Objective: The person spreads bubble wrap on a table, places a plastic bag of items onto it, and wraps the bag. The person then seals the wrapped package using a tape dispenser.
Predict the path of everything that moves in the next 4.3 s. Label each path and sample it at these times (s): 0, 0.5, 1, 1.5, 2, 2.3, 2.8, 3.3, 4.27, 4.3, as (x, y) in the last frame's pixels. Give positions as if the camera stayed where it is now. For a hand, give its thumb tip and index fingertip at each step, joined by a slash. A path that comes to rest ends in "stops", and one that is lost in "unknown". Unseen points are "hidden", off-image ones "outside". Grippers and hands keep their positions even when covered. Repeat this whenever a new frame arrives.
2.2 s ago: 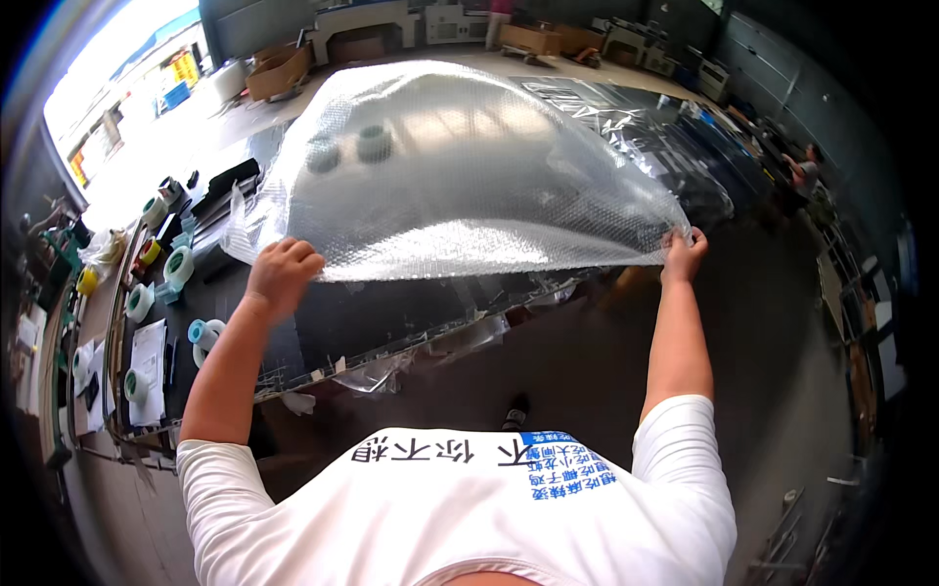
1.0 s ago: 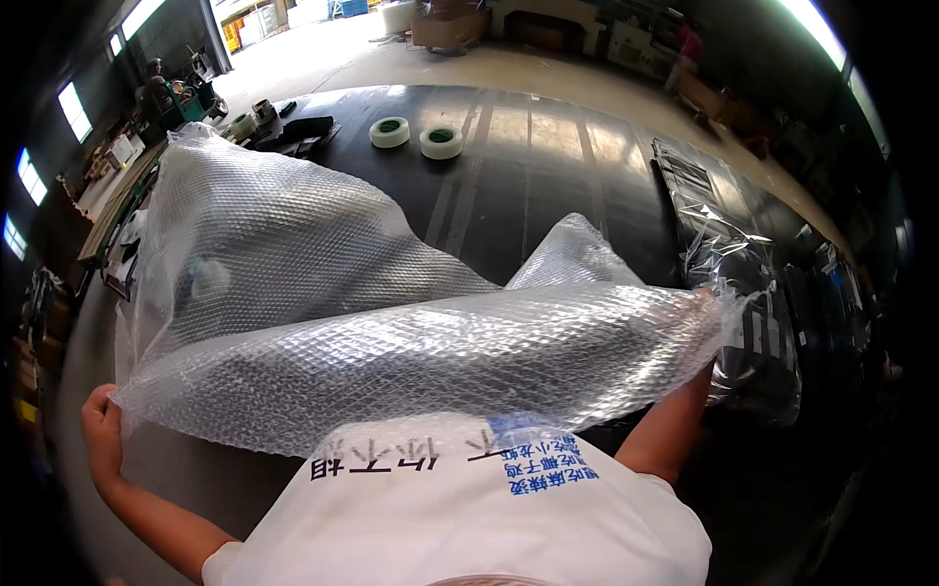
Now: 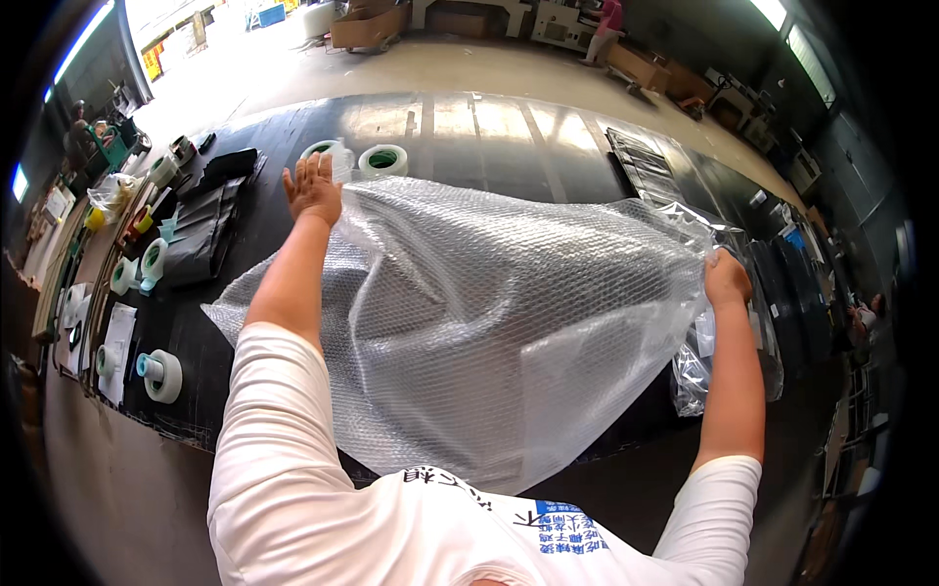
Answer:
bubble wrap sheet: (477, 315) (428, 305) (448, 325) (463, 323) (424, 321) (411, 302) (443, 337) (431, 339) (489, 332) (495, 330)
left hand: (337, 183)/(321, 162) (338, 319)/(300, 301) (272, 333)/(276, 336) (350, 374)/(305, 351) (331, 388)/(286, 358) (331, 385)/(287, 355) (309, 381)/(262, 359) (282, 406)/(247, 396) (380, 183)/(378, 161) (384, 186)/(381, 165)
right hand: (708, 263)/(715, 262) (581, 285)/(583, 284) (692, 342)/(703, 338) (673, 336)/(672, 329) (585, 316)/(560, 304) (583, 286)/(569, 270) (617, 411)/(635, 397) (638, 408)/(621, 407) (631, 444)/(611, 439) (634, 442)/(611, 435)

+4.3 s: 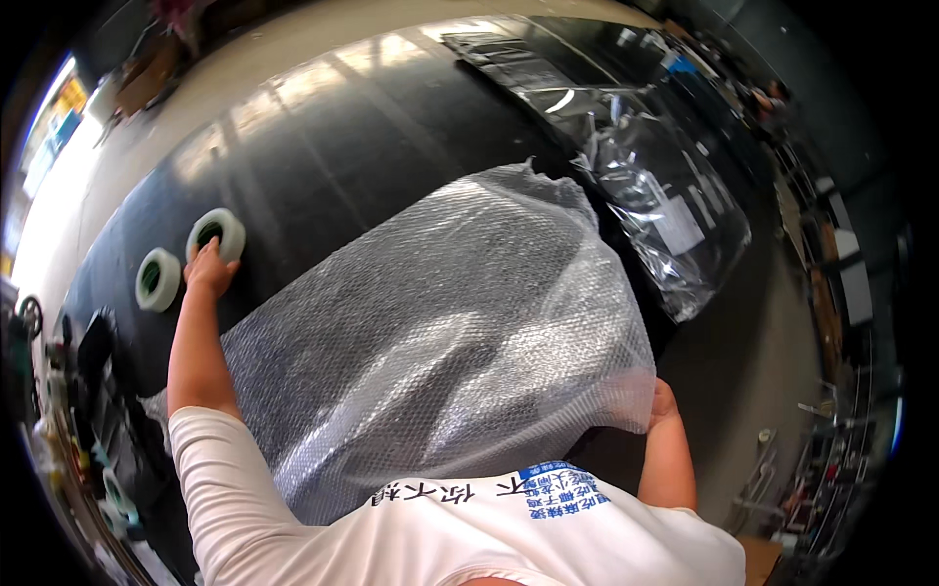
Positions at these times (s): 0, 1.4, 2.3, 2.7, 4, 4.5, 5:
bubble wrap sheet: (440, 337) (343, 330) (428, 293) (371, 324) stops
clear tape roll with green core: (216, 237) hidden (617, 303) (611, 312) stops
clear tape roll with green core: (157, 280) (157, 280) (157, 280) (157, 280) (301, 559) (298, 582) (305, 577)
left hand: (230, 263)/(212, 240) (530, 388)/(537, 361) (585, 338)/(604, 307) (554, 374)/(565, 331) (338, 555)/(318, 550) (319, 557)/(279, 553) (625, 358)/(615, 316)
right hand: (642, 372)/(615, 375) (514, 388)/(531, 277) (663, 305)/(680, 284) (640, 334)/(660, 306) (426, 462)/(398, 425) (540, 407)/(558, 366) (720, 335)/(737, 319)

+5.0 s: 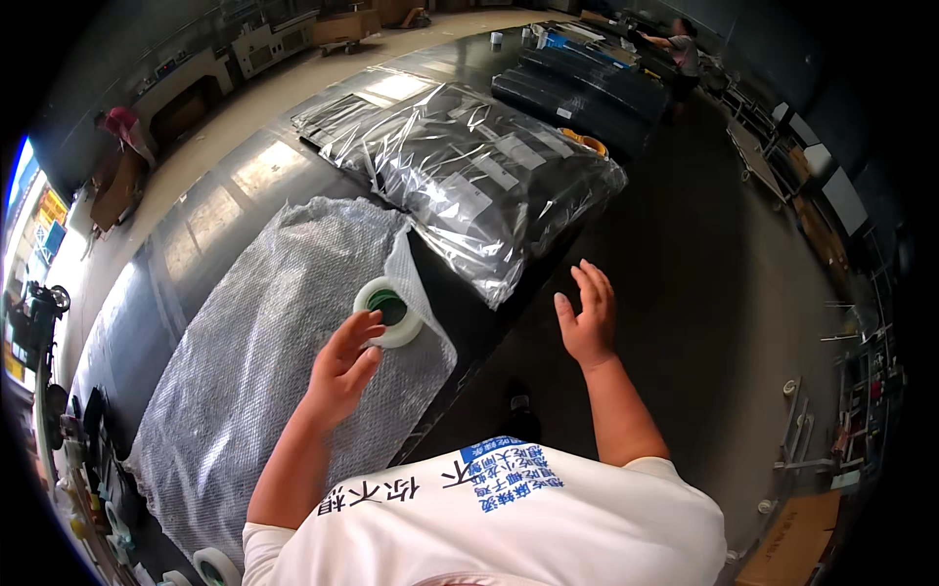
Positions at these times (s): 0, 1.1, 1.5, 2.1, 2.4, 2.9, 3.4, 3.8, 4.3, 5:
clear plastic bag of dark items: (484, 183) (489, 187) (477, 197) (506, 171) (503, 152) (489, 216) (499, 153) (360, 111) (248, 372) (264, 397)
left hand: (366, 352)/(359, 315) (415, 209)/(442, 214) (428, 217)/(451, 210) (473, 188)/(460, 197) (462, 171)/(465, 193) (442, 239)/(465, 232) (463, 181)/(468, 186) (231, 129)/(268, 104) (168, 428)/(184, 400) (229, 515)/(229, 506)
right hand: (555, 298)/(572, 271) (544, 153)/(532, 164) (534, 156)/(524, 167) (560, 143)/(549, 153) (567, 119)/(554, 129) (561, 175)/(550, 186) (568, 138)/(553, 148) (439, 55)/(416, 72) (272, 256)/(276, 267) (338, 262)/(335, 277)

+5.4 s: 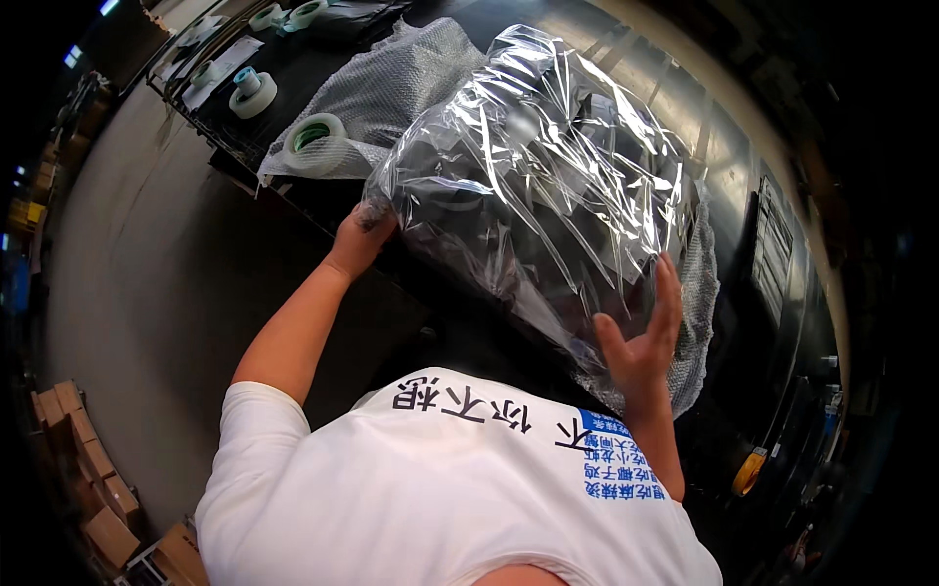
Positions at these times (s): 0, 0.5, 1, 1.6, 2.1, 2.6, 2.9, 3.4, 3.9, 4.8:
bubble wrap sheet: (389, 95) (389, 95) (405, 142) (383, 99) (692, 280) (695, 314) (690, 314) (676, 294) (693, 308) (667, 331)
clear tape roll with green core: (680, 369) (680, 369) (680, 369) (680, 369) (680, 369) (680, 369) (680, 369) (680, 369) (655, 385) (710, 458)
clear plastic bag of dark items: (536, 198) (575, 188) (573, 170) (553, 215) (573, 218) (568, 191) (562, 200) (536, 190) (554, 200) (572, 206)
left hand: (391, 221)/(390, 211) (422, 214)/(434, 194) (406, 256)/(411, 255) (403, 303)/(420, 294) (643, 307)/(646, 304) (600, 340)/(617, 304) (608, 341)/(608, 311) (637, 333)/(633, 312) (650, 371)/(648, 354) (619, 378)/(630, 335)
right hand: (610, 313)/(669, 265) (453, 191)/(439, 169) (519, 174)/(509, 155) (577, 303)/(605, 281) (675, 324)/(668, 344) (696, 382)/(675, 391) (684, 389)/(664, 399) (699, 403)/(694, 396) (648, 388)/(677, 377) (684, 395)/(687, 386)

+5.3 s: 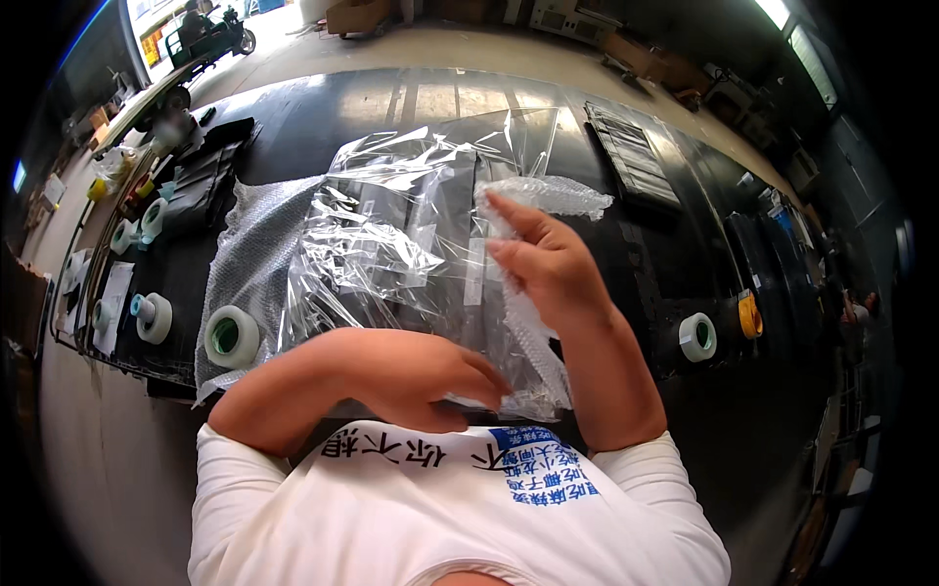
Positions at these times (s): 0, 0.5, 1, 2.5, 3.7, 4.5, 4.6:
bubble wrap sheet: (528, 278) (494, 311) (461, 257) (436, 298) (443, 289) (392, 291) (385, 296)
left hand: (466, 406)/(499, 391) (558, 250)/(570, 217) (447, 150)/(439, 140) (496, 233)/(482, 216) (438, 228)/(436, 195) (227, 318)/(207, 310) (233, 337)/(221, 319)
right hand: (490, 252)/(479, 209) (393, 328)/(397, 303) (399, 346)/(370, 304) (413, 374)/(410, 301) (495, 334)/(480, 316) (338, 282)/(327, 252) (337, 281)/(327, 252)

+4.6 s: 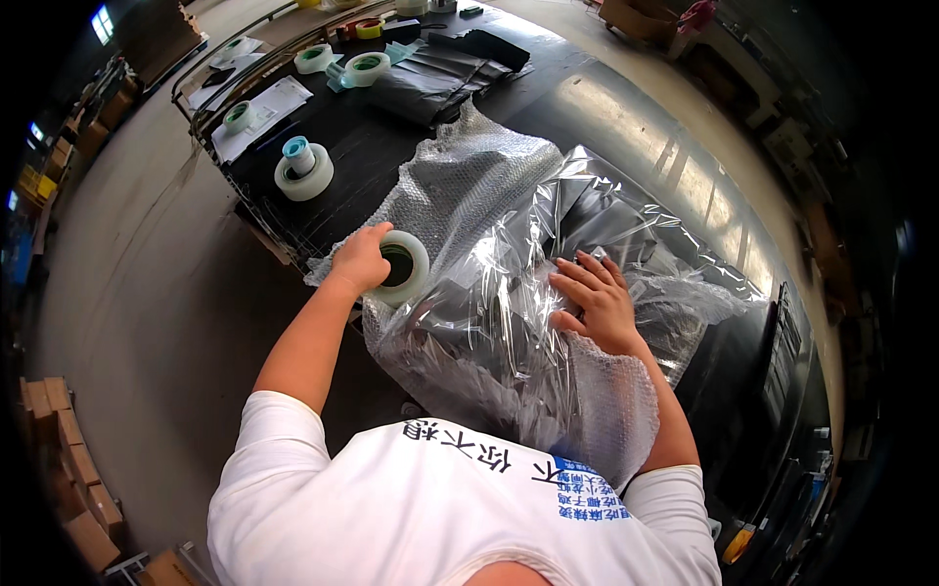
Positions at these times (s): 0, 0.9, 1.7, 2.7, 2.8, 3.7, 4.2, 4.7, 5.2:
bubble wrap sheet: (572, 359) (425, 229) (628, 322) (610, 365) (607, 365) (575, 317) (596, 325) (643, 374) (618, 364)
clear tape roll with green core: (398, 267) (301, 225) (321, 233) stops
clear plastic bag of dark items: (536, 300) (536, 300) (536, 300) (536, 300) (536, 300) (583, 318) (590, 317) (591, 365) (591, 365)
left hand: (384, 259)/(382, 228) (274, 228)/(271, 237) (367, 280)/(401, 276) (671, 333)/(665, 326) (663, 335)/(657, 328) (620, 304)/(613, 300) (623, 316)/(614, 315) (609, 383)/(604, 366) (611, 352)/(605, 335)
right hand: (551, 319)/(556, 278) (547, 319)/(551, 278) (528, 309)/(533, 271) (678, 273)/(663, 275) (683, 276)/(671, 279) (606, 294)/(600, 268) (702, 331)/(720, 316) (664, 456)/(691, 441) (662, 365)/(665, 349)

